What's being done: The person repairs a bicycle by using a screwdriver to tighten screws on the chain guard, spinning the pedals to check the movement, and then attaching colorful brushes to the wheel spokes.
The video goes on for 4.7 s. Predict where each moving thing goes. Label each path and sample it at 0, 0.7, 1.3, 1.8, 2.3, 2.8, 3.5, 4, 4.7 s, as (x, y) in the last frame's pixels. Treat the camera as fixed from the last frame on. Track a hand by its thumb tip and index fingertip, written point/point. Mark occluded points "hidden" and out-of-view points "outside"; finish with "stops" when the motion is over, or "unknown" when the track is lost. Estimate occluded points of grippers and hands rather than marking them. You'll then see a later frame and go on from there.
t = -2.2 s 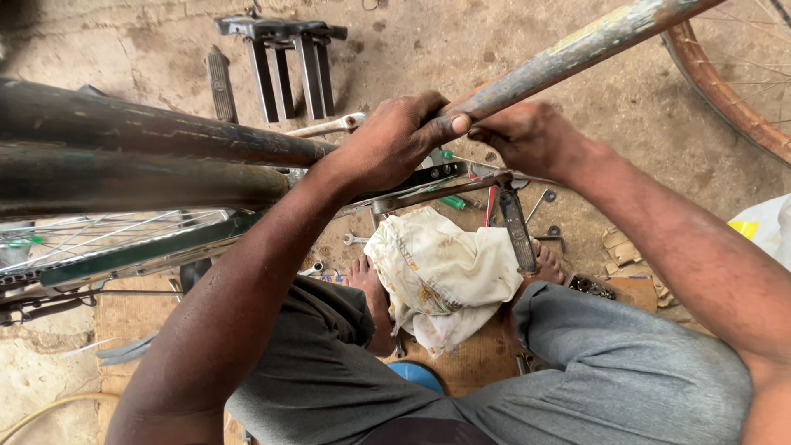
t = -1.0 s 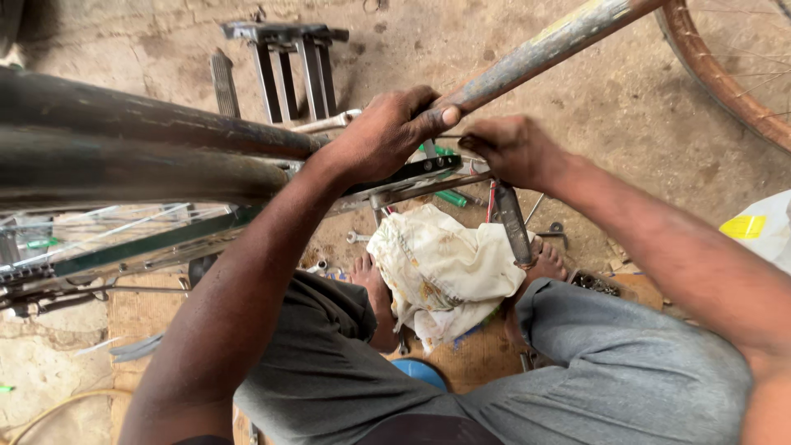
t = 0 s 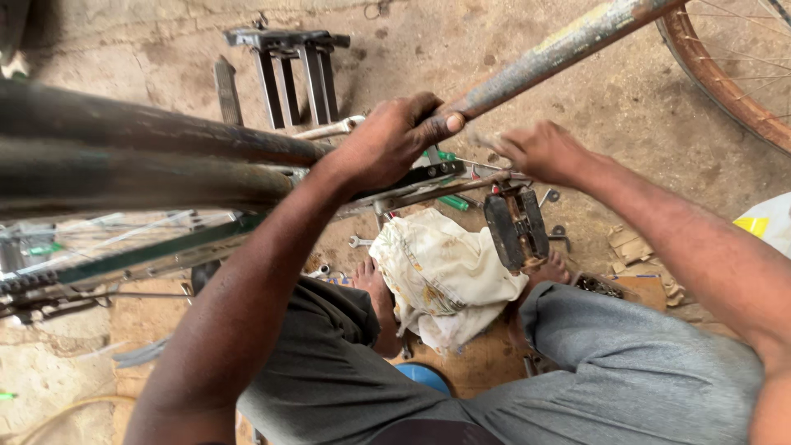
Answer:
small metal spanner: (492, 143) (468, 138) (474, 140) (470, 137) (461, 152) (466, 138) (456, 142) (453, 143) (551, 181)
left hand: (462, 121)/(439, 127) (465, 124)/(443, 132) (466, 123)/(442, 133) (465, 124)/(441, 132) (464, 121)/(442, 127) (466, 119)/(443, 128) (463, 122)/(441, 128) (458, 122)/(438, 135) (486, 136)/(462, 137)
right hand: (503, 140)/(508, 152) (487, 122)/(499, 136) (496, 140)/(493, 133) (499, 127)/(505, 138) (473, 155)/(472, 150) (498, 120)/(510, 136) (464, 139)/(459, 145) (483, 126)/(499, 151) (557, 188)/(559, 182)

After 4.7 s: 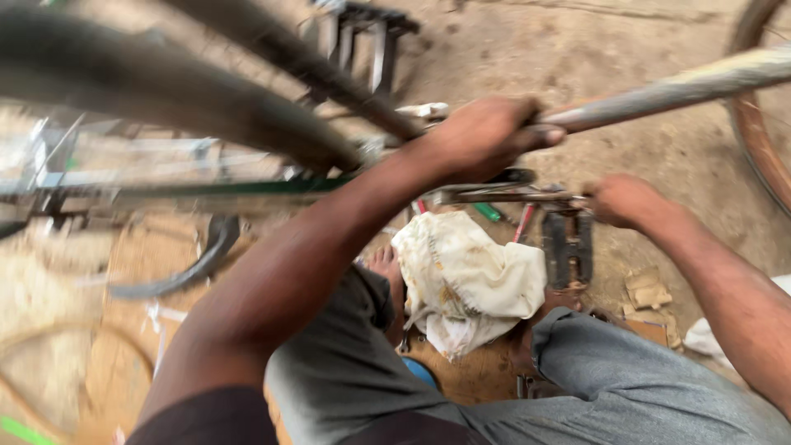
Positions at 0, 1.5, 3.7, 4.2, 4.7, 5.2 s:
stained white rag: (465, 279) (454, 281) (345, 362) (483, 264) (472, 272) (472, 272)
left hand: (556, 136)/(524, 133) (358, 339)/(359, 336) (87, 312)/(95, 310) (131, 260)/(111, 244) (176, 245)/(171, 229) (216, 202)/(210, 187)
right hand: (584, 206)/(586, 200) (504, 263)/(508, 259) (316, 116)/(336, 114) (428, 198)/(436, 201) (404, 169)/(400, 174) (393, 238)/(399, 239)

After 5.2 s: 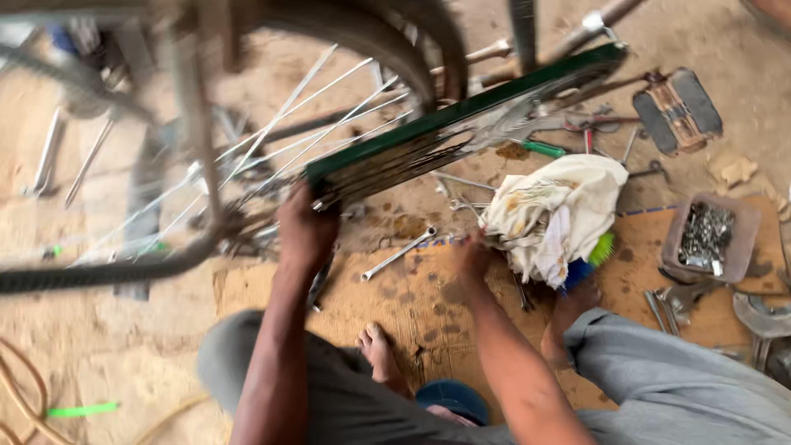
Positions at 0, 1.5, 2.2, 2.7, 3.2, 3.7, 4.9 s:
left hand: (334, 197)/(327, 185) (337, 213)/(333, 207) (342, 208)/(331, 205) (339, 212)/(336, 212) (336, 217)/(337, 216) stops
right hand: (457, 231)/(463, 231) (388, 344)/(400, 315) (388, 338)/(386, 320) (396, 343)/(390, 327) (404, 328)/(413, 309) (397, 345)/(392, 322) (394, 337)/(401, 317)

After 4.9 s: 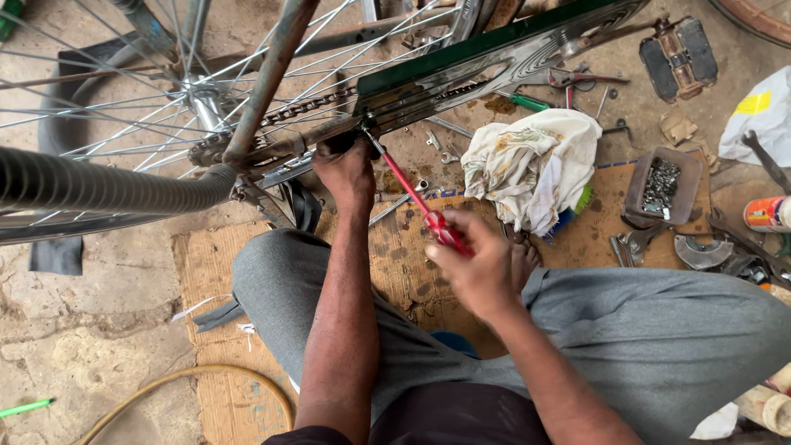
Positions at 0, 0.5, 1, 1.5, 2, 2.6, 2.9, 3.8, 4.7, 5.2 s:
left hand: (362, 136)/(367, 137) (361, 133)/(365, 130) (362, 133)/(366, 132) (359, 133)/(355, 131) (357, 130)/(351, 125) (359, 132)/(350, 127) (359, 132)/(351, 128) (361, 136)/(348, 132) (361, 129)/(356, 125) (361, 128)/(355, 128)
right hand: (441, 237)/(445, 221) (445, 230)/(447, 212) (448, 233)/(442, 221) (448, 224)/(450, 209) (448, 221)/(447, 204) (437, 229)/(441, 216) (435, 232)/(434, 219) (437, 244)/(442, 212) (450, 227)/(449, 215) (438, 228)/(445, 212)

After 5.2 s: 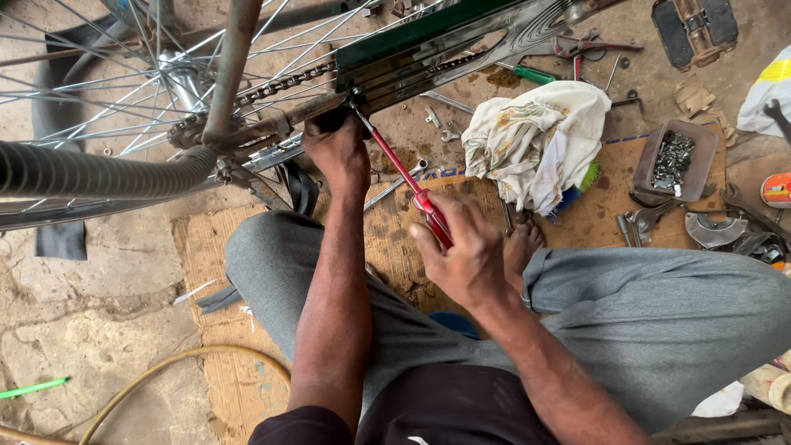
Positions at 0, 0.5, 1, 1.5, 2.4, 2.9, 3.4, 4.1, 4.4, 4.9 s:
right hand: (432, 215)/(440, 198) (435, 213)/(427, 200) (434, 215)/(437, 199) (436, 215)/(437, 200) (445, 207)/(445, 200) (423, 209)/(431, 194) (431, 206)/(423, 204) (435, 214)/(425, 205) (427, 223)/(427, 200) (434, 213)/(412, 203)

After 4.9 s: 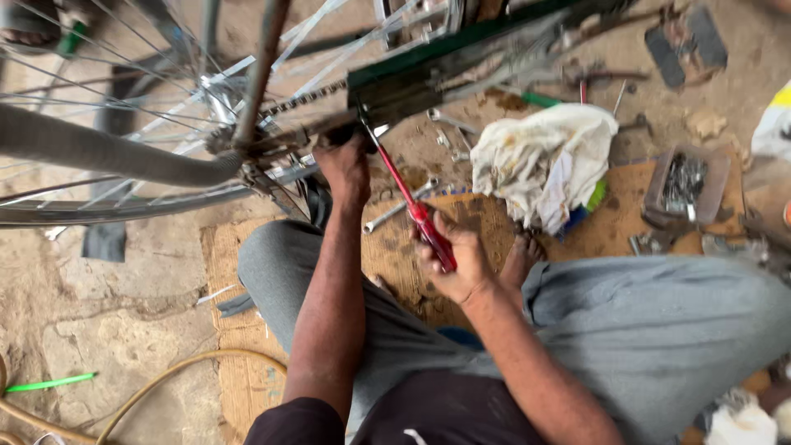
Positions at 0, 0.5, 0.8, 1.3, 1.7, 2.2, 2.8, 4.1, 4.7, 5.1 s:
red-handled screwdriver: (408, 195) (433, 205) (416, 192) (407, 186) (403, 188) (402, 185) (402, 183) (410, 193) (407, 195) (402, 192)
left hand: (362, 132)/(357, 127) (347, 130)/(322, 109) (360, 109)/(349, 95) (358, 104)/(349, 102) (358, 105)/(349, 101) (356, 104)/(351, 103) (357, 102)/(351, 97) (360, 102)/(354, 108) (355, 103)/(349, 101) (355, 104)/(349, 104)
right hand: (436, 213)/(416, 204) (436, 230)/(435, 214) (433, 236)/(442, 204) (414, 233)/(423, 205) (415, 231)/(423, 209) (408, 228)/(422, 209) (414, 217)/(417, 205) (434, 215)/(420, 213) (421, 220)/(427, 204) (423, 219)/(427, 203)

